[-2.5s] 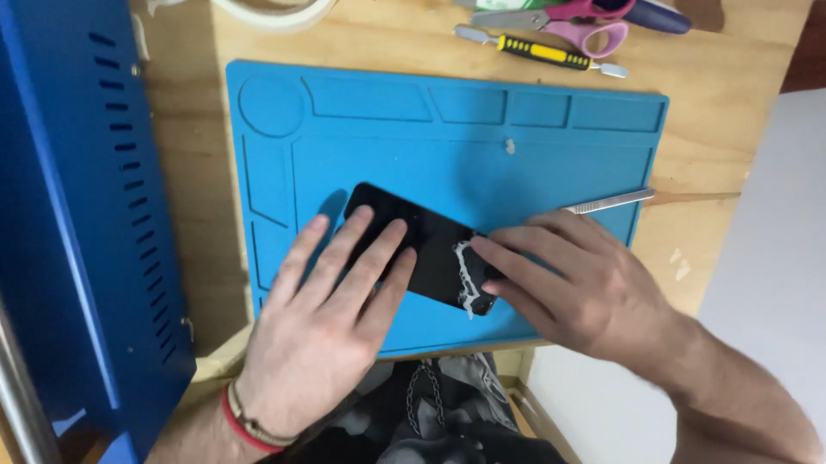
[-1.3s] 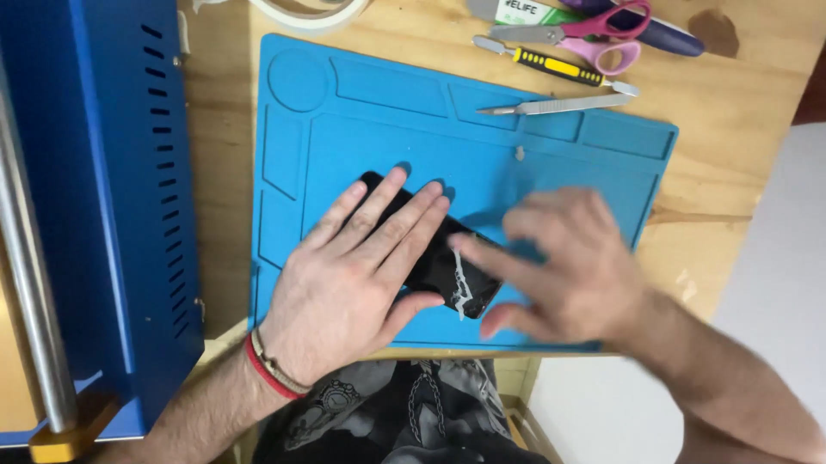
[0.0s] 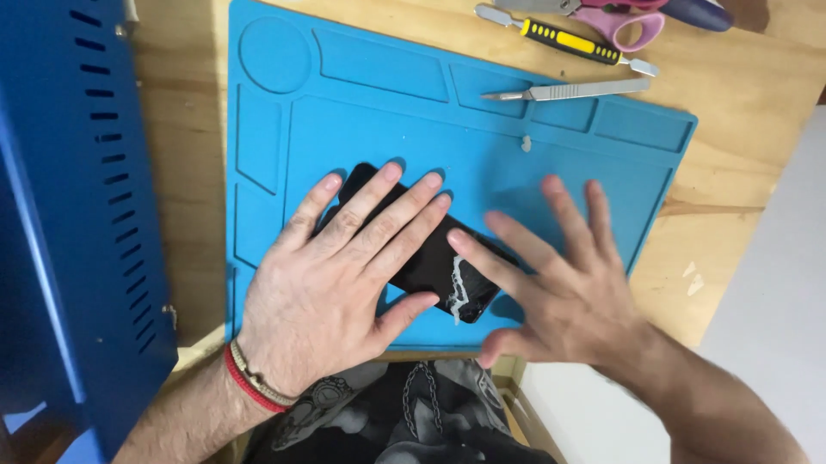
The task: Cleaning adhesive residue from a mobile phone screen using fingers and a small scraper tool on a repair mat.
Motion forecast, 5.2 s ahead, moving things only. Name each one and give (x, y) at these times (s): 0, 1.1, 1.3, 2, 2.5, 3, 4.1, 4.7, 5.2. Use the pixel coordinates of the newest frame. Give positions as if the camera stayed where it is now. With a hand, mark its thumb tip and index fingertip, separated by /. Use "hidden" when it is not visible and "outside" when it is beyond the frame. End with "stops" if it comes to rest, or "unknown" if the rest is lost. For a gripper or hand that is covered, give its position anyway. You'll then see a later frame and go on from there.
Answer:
black phone screen: (427, 245) (429, 244) (430, 246) (424, 268) (507, 159) (490, 152) (456, 143) (532, 137) (523, 135)
whitish adhesive strip: (458, 287) (458, 287) (458, 287) (474, 291) (513, 290) (463, 258) (501, 243) (506, 252) (517, 241)
left hand: (442, 297)/(447, 197) (444, 294)/(447, 196) (445, 295)/(448, 195) (457, 339)/(428, 225) (458, 299)/(394, 165) (423, 116)/(485, 111) (445, 101)/(519, 78) (515, 166)/(548, 196) (537, 175)/(466, 228)
right hand: (480, 376)/(461, 247) (500, 394)/(481, 256) (511, 399)/(500, 271) (494, 270)/(502, 246) (542, 208)/(528, 194) (502, 217)/(478, 123) (517, 202)/(505, 206) (541, 193)/(524, 215) (558, 202)/(584, 266)

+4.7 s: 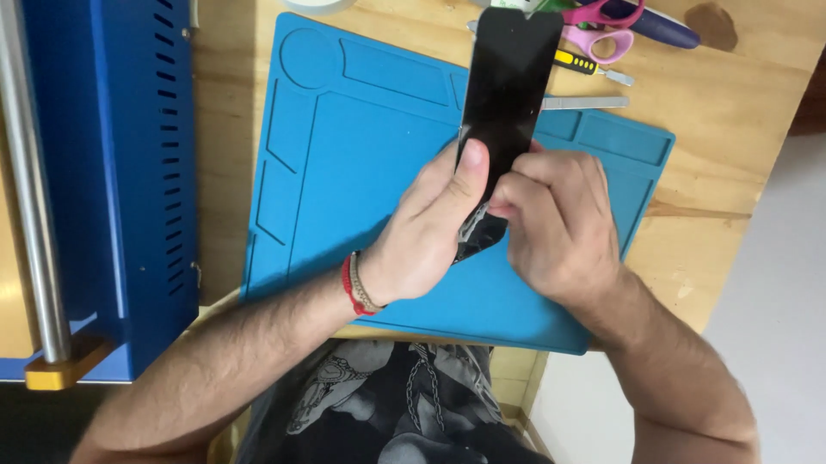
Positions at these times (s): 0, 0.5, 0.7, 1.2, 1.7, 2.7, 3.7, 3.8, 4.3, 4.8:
black phone screen: (501, 129) (495, 129) (490, 132) (467, 118) (436, 123) (362, 164) (360, 128) (374, 136) (388, 161) (385, 158)
whitish adhesive strip: (475, 222) (485, 213) (488, 210) (485, 215) (504, 277) hidden hidden hidden hidden hidden
small whitish adhesive scrap: hidden hidden hidden hidden hidden (375, 262) (429, 220) (438, 227) (436, 235) (434, 243)
left hand: (477, 144)/(514, 178) (507, 162)/(446, 206) (503, 161)/(438, 203) (482, 145)/(429, 193) (466, 153)/(394, 220) (388, 189)/(377, 212) (422, 187)/(399, 171) (434, 194)/(414, 180) (446, 222)/(431, 215) (432, 209)/(418, 200)
right hand: (514, 181)/(500, 200) (528, 189)/(550, 245) (534, 192)/(551, 254) (534, 217)/(553, 277) (559, 289)/(570, 343) (707, 337)/(698, 365) (439, 330)/(445, 323) (459, 334)/(467, 325) (450, 264)/(469, 252) (472, 270)/(483, 255)

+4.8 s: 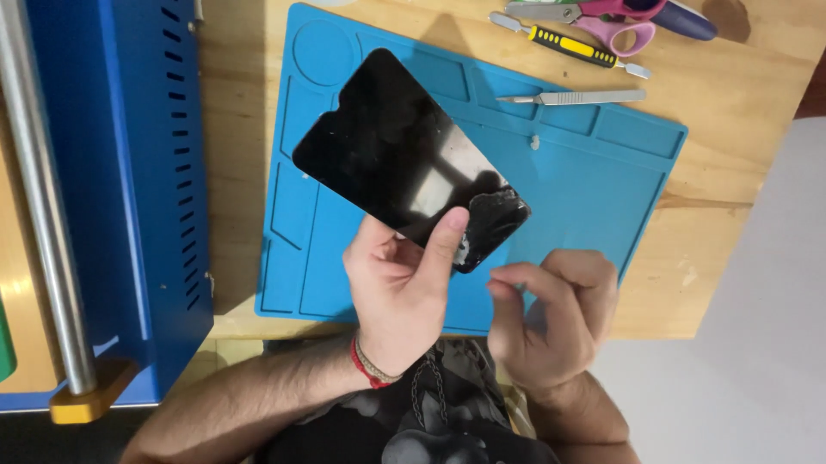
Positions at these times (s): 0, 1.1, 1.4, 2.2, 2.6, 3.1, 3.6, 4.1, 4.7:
black phone screen: (410, 165) (411, 202) (405, 268) (496, 297) (496, 282) (502, 276) (497, 280) (466, 305) (494, 233)
small whitish adhesive scrap: (462, 251) (490, 261) (496, 258) (526, 252) (523, 233) (521, 230) (526, 229) (730, 158) (569, 221)
left hand: (460, 217)/(444, 208) (475, 248)/(451, 230) (481, 270)/(476, 245) (515, 274)/(495, 299) (511, 274)/(476, 300) (508, 246)/(463, 290) (500, 249)/(469, 287) (475, 257)/(497, 265) (532, 242)/(525, 179)
right hand: (501, 278)/(510, 261) (524, 254)/(508, 264) (527, 248)/(516, 260) (540, 260)/(539, 256) (511, 249)/(533, 237) (564, 207)/(545, 225) (554, 207)/(559, 219) (742, 157)/(738, 171) (593, 204)/(578, 214)

